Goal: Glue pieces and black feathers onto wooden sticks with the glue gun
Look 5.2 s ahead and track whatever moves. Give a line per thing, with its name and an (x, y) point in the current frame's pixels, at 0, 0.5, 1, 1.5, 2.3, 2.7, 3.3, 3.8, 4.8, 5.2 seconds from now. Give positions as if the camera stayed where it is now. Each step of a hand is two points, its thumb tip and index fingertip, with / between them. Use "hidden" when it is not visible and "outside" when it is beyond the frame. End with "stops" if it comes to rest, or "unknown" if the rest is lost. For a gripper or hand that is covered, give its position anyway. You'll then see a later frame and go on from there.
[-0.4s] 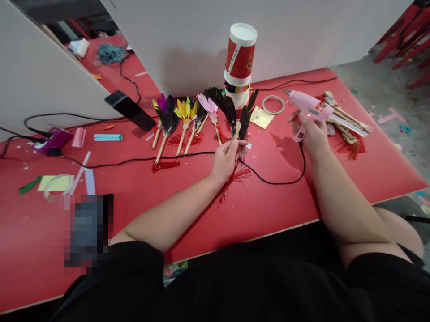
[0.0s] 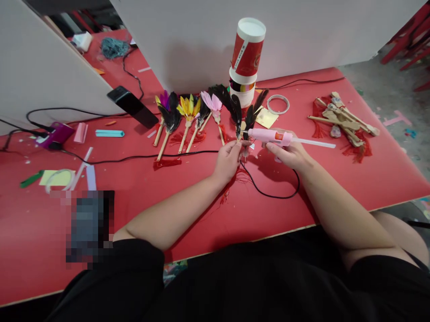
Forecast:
bunch of curved black feathers: (254, 111) (255, 110) (255, 111) (256, 111) (257, 111) (256, 113) (252, 111) (252, 111) (279, 122) (274, 122)
pink hot glue gun: (275, 136) (274, 138) (274, 138) (275, 139) (276, 137) (292, 121) (295, 117) (296, 121) stops
left hand: (245, 136)/(250, 147) (246, 135)/(250, 147) (247, 137)/(250, 147) (246, 139)/(251, 147) (247, 137)/(251, 146) (246, 135)/(251, 147) (243, 135)/(249, 144) (243, 133)/(250, 144) (252, 142)/(256, 152) (251, 141)/(256, 151)
right hand: (260, 146)/(262, 147) (259, 148)/(259, 149) (261, 148)/(256, 148) (260, 148)/(254, 144) (261, 146)/(258, 144) (276, 128)/(283, 134) (280, 123)/(287, 129) (277, 119)/(283, 113) (264, 128)/(272, 127) (312, 109)/(309, 111)

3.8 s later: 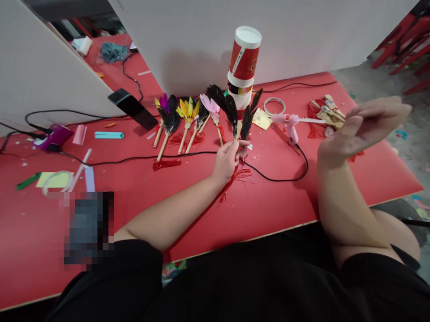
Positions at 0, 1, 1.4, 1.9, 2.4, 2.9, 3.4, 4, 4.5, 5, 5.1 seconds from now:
wooden stick with black feathers and red tassel: (236, 124) (246, 127) (244, 126) (254, 129) (258, 132) stops
bunch of curved black feathers: (250, 113) (276, 123) (271, 123) (268, 132) (280, 125) (281, 124) (279, 118) hidden hidden hidden hidden
single black feather: hidden hidden (325, 106) (274, 124) (275, 125) (275, 125) (275, 128) (267, 124) stops
left hand: (242, 134)/(248, 145) (250, 143)/(254, 152) (249, 141)/(254, 151) (253, 146)/(257, 156) (256, 148)/(257, 161) (256, 148)/(257, 160) (259, 149)/(256, 162) (258, 148)/(255, 163) stops
right hand: (274, 120)/(279, 114) (262, 129)/(269, 128) (306, 110)/(304, 112) (257, 136)/(265, 133) (257, 136)/(265, 129) (261, 137)/(268, 128) (257, 138)/(269, 131) (247, 144)/(257, 135) stops

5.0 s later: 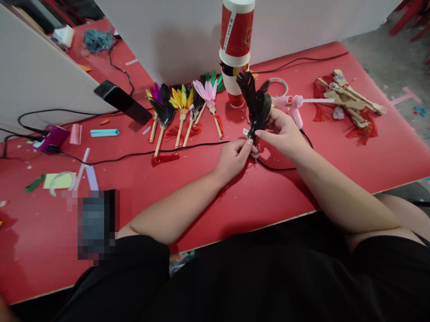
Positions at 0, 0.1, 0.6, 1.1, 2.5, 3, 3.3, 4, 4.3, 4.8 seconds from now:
wooden stick with black feathers and red tassel: (255, 120) (256, 120) (256, 120) (256, 121) (242, 118) (239, 121) (190, 94) (192, 105) stops
bunch of curved black feathers: hidden hidden hidden hidden (272, 94) (271, 95) (259, 96) (253, 101) (281, 99) (295, 24)
single black feather: (264, 108) (264, 108) (264, 109) (265, 108) (250, 98) (244, 94) hidden hidden hidden hidden
left hand: (256, 137)/(255, 155) (256, 137)/(255, 155) (256, 137)/(254, 155) (256, 137)/(256, 155) (242, 127)/(249, 148) (239, 128)/(247, 142) (202, 100)/(207, 112) (213, 117)/(213, 121) (243, 126)/(244, 132) (249, 136)/(251, 140)
right hand: (249, 135)/(255, 122) (248, 135)/(255, 123) (248, 136)/(254, 123) (249, 136)/(253, 124) (250, 128)/(260, 130) (251, 130)/(260, 128) (247, 135)/(254, 133) (244, 137)/(251, 139) (249, 131)/(253, 132) (259, 43)/(260, 54)

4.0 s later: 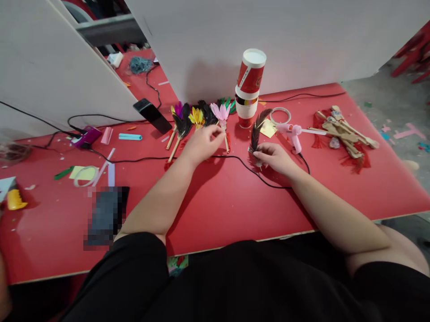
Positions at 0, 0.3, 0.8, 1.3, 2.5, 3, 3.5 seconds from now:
bunch of curved black feathers: (257, 129) (280, 130) (296, 75) (281, 74) (278, 93) stops
left hand: (224, 135)/(223, 138) (248, 145)/(249, 150) (253, 154)/(254, 157) (253, 154)/(255, 158) (252, 151)/(253, 156) (239, 105)/(234, 101) (256, 64)/(239, 39)
right hand: (248, 154)/(254, 157) (253, 150)/(257, 151) (268, 81)/(269, 89) (257, 88)/(260, 94) (285, 152)/(289, 131) (334, 216)/(335, 215) (322, 239)/(320, 232)

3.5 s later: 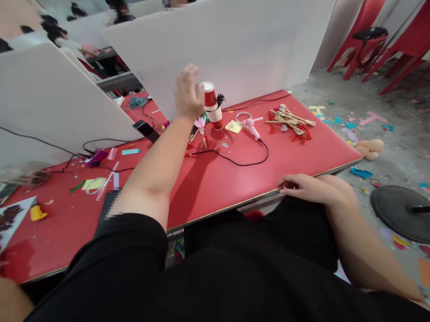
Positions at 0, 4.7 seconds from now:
left hand: (210, 85)/(198, 74) (210, 211)/(217, 198)
right hand: (278, 191)/(282, 192) (239, 227)/(237, 222)

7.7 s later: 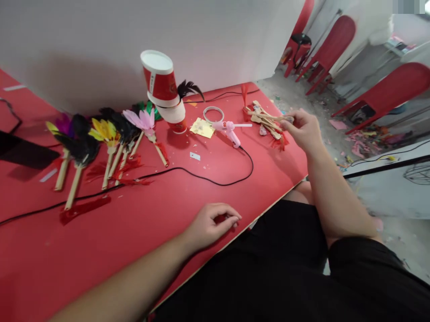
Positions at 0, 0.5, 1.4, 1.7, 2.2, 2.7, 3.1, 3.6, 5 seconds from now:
pink hot glue gun: (226, 127) (226, 127) (226, 127) (226, 127) (226, 127) (226, 127) (226, 127) (226, 127) (236, 116)
bare wooden stick with red tassel: (284, 118) (229, 179) (215, 183) (217, 182) (218, 184) (219, 183) (219, 183) (221, 184) (186, 155)
left hand: (240, 217)/(239, 223) (223, 194)/(231, 192) (223, 191)/(225, 196) (224, 190)/(224, 199) (223, 191)/(228, 199) (225, 192)/(230, 198) (228, 193)/(230, 199) (227, 194)/(231, 198) (189, 141)/(186, 150)
right hand: (279, 120)/(282, 121) (226, 172)/(234, 176) (218, 181)/(209, 173) (218, 181)/(212, 172) (220, 178)/(210, 174) (225, 175)/(223, 177) (225, 176)/(223, 179) (227, 176)/(228, 179) (220, 121)/(229, 128)

